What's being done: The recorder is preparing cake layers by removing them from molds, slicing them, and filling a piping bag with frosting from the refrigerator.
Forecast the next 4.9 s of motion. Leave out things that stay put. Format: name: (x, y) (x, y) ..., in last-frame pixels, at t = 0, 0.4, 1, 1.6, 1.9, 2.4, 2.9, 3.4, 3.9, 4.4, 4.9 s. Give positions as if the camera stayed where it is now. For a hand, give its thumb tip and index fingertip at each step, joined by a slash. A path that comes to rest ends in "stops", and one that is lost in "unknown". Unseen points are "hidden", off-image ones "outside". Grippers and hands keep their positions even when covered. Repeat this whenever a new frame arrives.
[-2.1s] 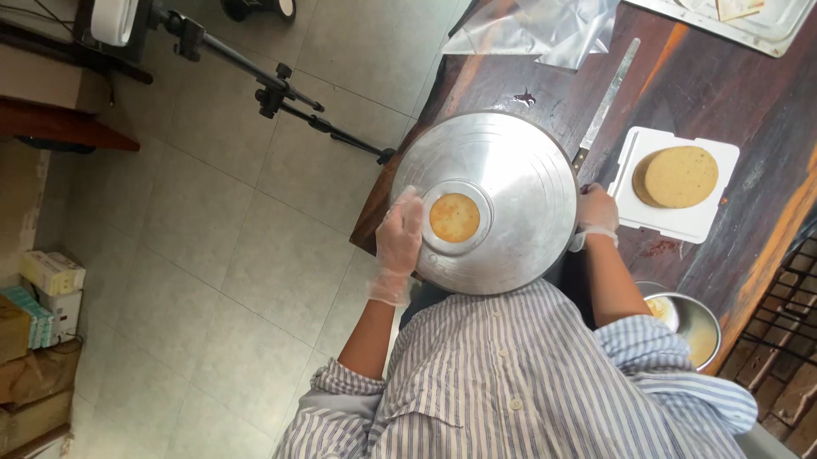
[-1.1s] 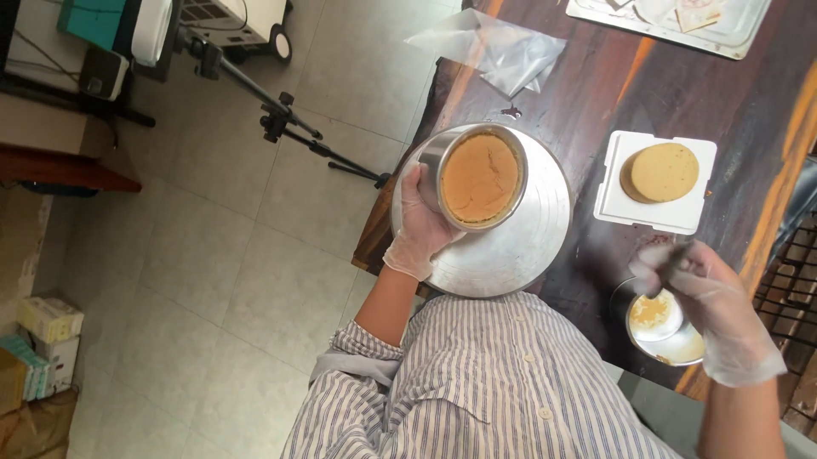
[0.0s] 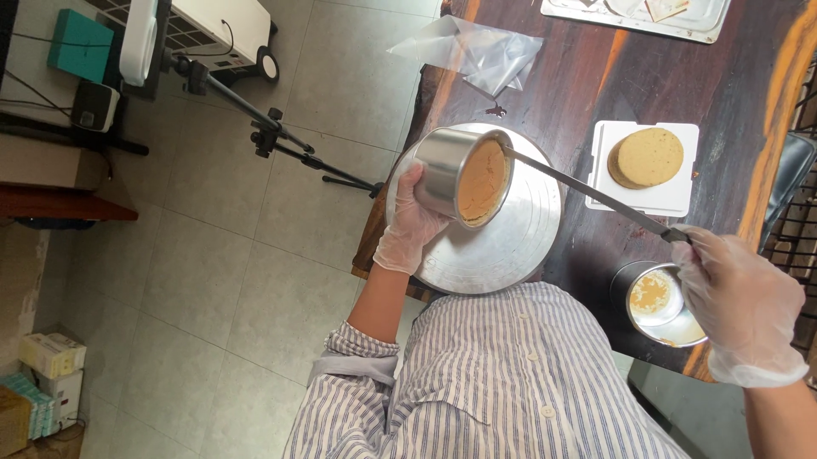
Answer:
small round metal cake mold with open base: (463, 176) (480, 175) (487, 163) (459, 136) (466, 126) (464, 120) (464, 116) (461, 122) (463, 121) (479, 127) (624, 198)
long serrated knife with dark handle: (613, 204) (589, 214) (546, 280) (539, 234) (544, 213) (515, 256) (537, 223) (507, 264) (524, 231) (522, 263) (631, 310)
round yellow sponge cake with mottled base: (481, 181) (501, 189) (506, 188) (468, 163) (477, 150) (477, 143) (480, 139) (476, 149) (478, 144) (493, 147) (632, 216)
left hand: (414, 166)/(443, 155) (443, 161)/(463, 152) (438, 166)/(461, 135) (396, 146)/(438, 118) (396, 144)/(446, 116) (406, 147)/(454, 112) (393, 141)/(443, 109) (398, 148)/(452, 114) (392, 138)/(446, 108) (417, 144)/(472, 117) (575, 175)/(619, 173)
right hand: (677, 248)/(688, 240) (625, 243)/(631, 222) (579, 289)/(564, 314) (567, 270)/(564, 247) (578, 260)/(575, 218) (543, 274)/(522, 268) (562, 263)/(559, 229) (538, 281)/(513, 272) (550, 271)/(546, 243) (553, 285)/(521, 276) (650, 363)/(635, 319)

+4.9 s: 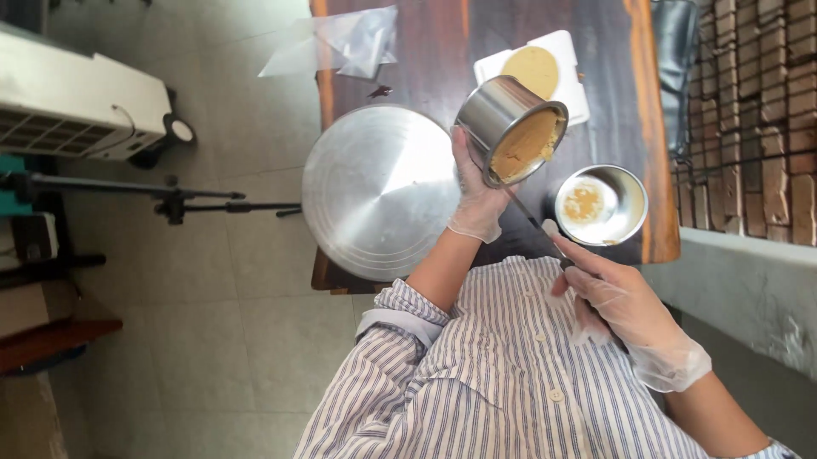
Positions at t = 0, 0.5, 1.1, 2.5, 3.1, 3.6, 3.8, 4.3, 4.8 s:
small round metal cake mold with open base: (511, 130) (578, 142) (599, 156) (623, 177) (616, 174) (609, 173) (617, 173) (609, 171) (599, 159)
long serrated knife with dark handle: (543, 233) (627, 281) (715, 262) (688, 264) (702, 260) (712, 285) (692, 263) (711, 278) (710, 290)
round yellow sponge cake with mottled base: (525, 144) (587, 156) (602, 174) (615, 202) (610, 193) (605, 191) (611, 192) (604, 186) (598, 170)
left hand: (452, 128)/(495, 109) (523, 122)/(566, 116) (551, 128)/(581, 128) (595, 145)/(606, 148) (584, 140)/(596, 144) (574, 138)/(594, 145) (582, 140)/(599, 146) (575, 133)/(591, 147) (559, 119)/(581, 130)
right hand: (571, 275)/(551, 240) (660, 320)/(634, 286) (758, 339)/(739, 301) (727, 334)/(713, 300) (714, 310)/(711, 278) (720, 332)/(714, 298) (708, 311)/(698, 279) (721, 344)/(723, 312) (746, 377)/(737, 332)

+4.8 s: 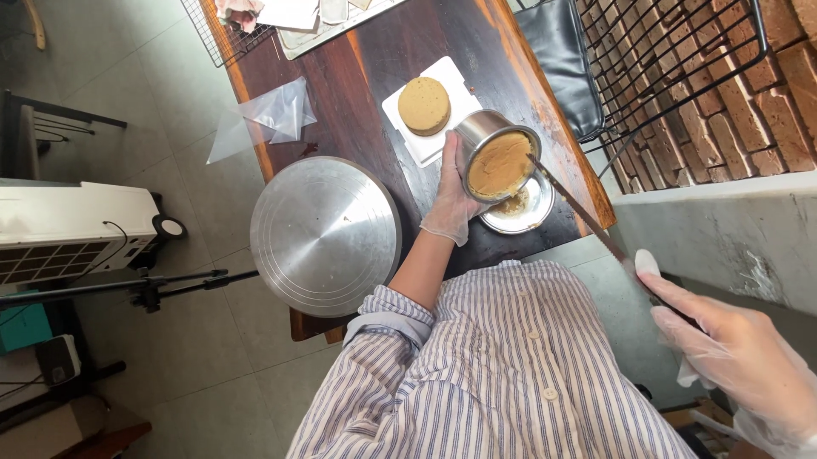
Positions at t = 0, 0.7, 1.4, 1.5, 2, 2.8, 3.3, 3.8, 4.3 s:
small round metal cake mold with open base: (497, 156) (523, 177) (503, 165) (490, 161) (488, 151) (516, 158) (495, 147) (527, 181) (534, 190)
long serrated knife with dark handle: (610, 245) (568, 218) (569, 240) (589, 245) (593, 250) (574, 253) (588, 268) (591, 185) (599, 133)
round yellow sponge cake with mottled base: (499, 164) (525, 197) (505, 175) (493, 169) (492, 162) (521, 172) (517, 169) (513, 166) (530, 185)
left hand: (445, 132)/(478, 134) (490, 149)/(499, 156) (458, 140)/(485, 148) (442, 142)/(489, 147) (432, 142)/(473, 133) (464, 144)/(495, 140) (459, 141)/(469, 133) (528, 199)/(493, 168) (549, 228)/(508, 175)
right hand: (659, 316)/(647, 277) (600, 281)/(589, 243) (619, 304)/(604, 263) (641, 312)/(624, 275) (631, 291)/(610, 272) (604, 276)/(579, 262) (635, 296)/(606, 285) (561, 211)/(557, 181) (578, 185)/(550, 166)

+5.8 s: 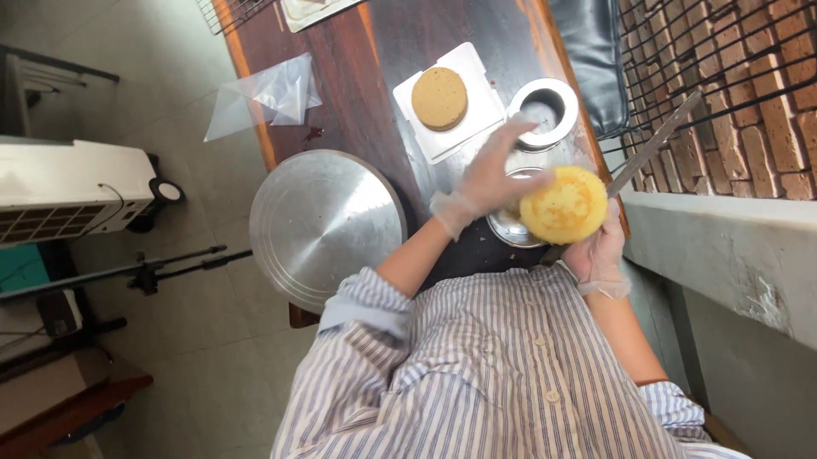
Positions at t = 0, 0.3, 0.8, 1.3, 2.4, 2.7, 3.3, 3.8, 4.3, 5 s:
long serrated knife with dark handle: (634, 163) (547, 137) (348, 195) (330, 194) (416, 165) (474, 146) (425, 181) (369, 256) (365, 248) (370, 256)
round yellow sponge cake with mottled base: (563, 205) (485, 209) (304, 266) (305, 241) (316, 231) (300, 240) (294, 238) (310, 237) stops
left hand: (545, 181)/(527, 126) (493, 256)/(461, 168) (309, 283)/(277, 242) (296, 238)/(266, 222) (298, 234)/(292, 218) (287, 228)/(261, 219) (309, 263)/(245, 233) (341, 261)/(293, 232) (343, 256)/(300, 232) (348, 245)/(299, 235)
right hand: (608, 199)/(586, 180) (525, 186)/(501, 174) (353, 228)/(340, 226) (329, 211)/(319, 212) (424, 200)/(415, 209) (469, 180)/(460, 183) (436, 218)/(432, 199) (381, 277)/(376, 247) (384, 277)/(376, 250) (390, 286)/(382, 261)

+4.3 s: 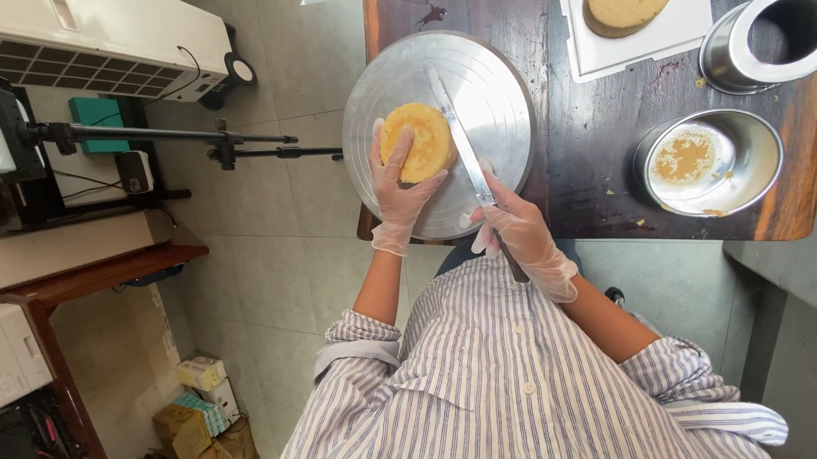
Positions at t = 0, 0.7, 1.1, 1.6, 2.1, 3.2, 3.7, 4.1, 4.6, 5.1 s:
long serrated knife with dark handle: (474, 171) (478, 182) (487, 200) (487, 201) (478, 186) (472, 181) (484, 199) (484, 201) (474, 188) (468, 180)
left hand: (446, 174)/(408, 133) (456, 162)/(404, 136) (432, 185)/(391, 156) (433, 201)/(374, 173) (447, 205)/(390, 176) (441, 207)/(409, 182) (444, 177)/(376, 153) (455, 196)/(392, 171) (450, 216)/(410, 177) (441, 193)/(364, 146)
right hand: (489, 211)/(484, 176) (495, 223)/(489, 191) (504, 237)/(500, 201) (504, 238)/(500, 203) (496, 225)/(491, 190) (489, 218)/(483, 184) (501, 238)/(497, 203) (505, 241)/(499, 206) (495, 225)/(487, 188) (488, 217)/(481, 180)

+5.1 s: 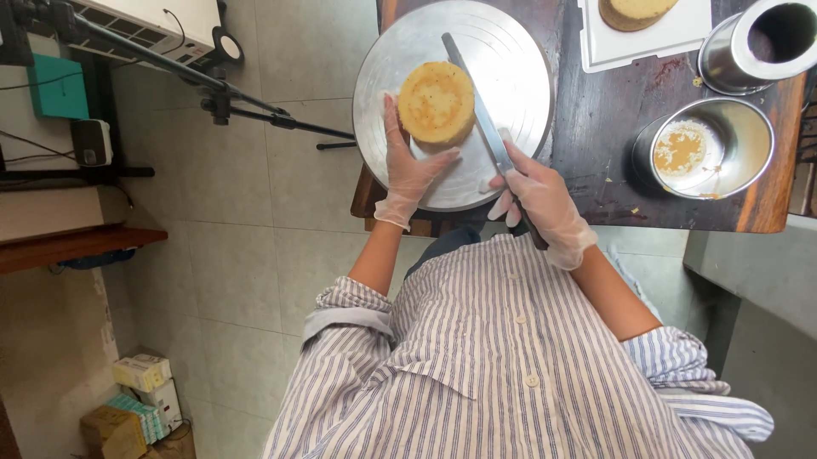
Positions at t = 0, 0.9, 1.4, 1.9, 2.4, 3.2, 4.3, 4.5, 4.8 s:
long serrated knife with dark handle: (493, 138) (508, 179) (509, 176) (503, 167) (493, 159) (491, 192) (480, 191) (465, 171) (465, 183)
left hand: (460, 154)/(385, 98) (457, 169)/(399, 132) (457, 167)/(384, 120) (465, 128)/(424, 67) (401, 111)/(384, 85) (410, 141)/(409, 102) (386, 148)/(407, 111) (390, 150)/(411, 112) (389, 150)/(414, 111)
right hand: (511, 175)/(503, 141) (527, 217)/(521, 184) (530, 214)/(520, 181) (520, 203)/(514, 170) (508, 194)/(503, 158) (509, 227)/(502, 197) (495, 224)/(487, 195) (481, 200)/(470, 169) (482, 214)/(472, 187)

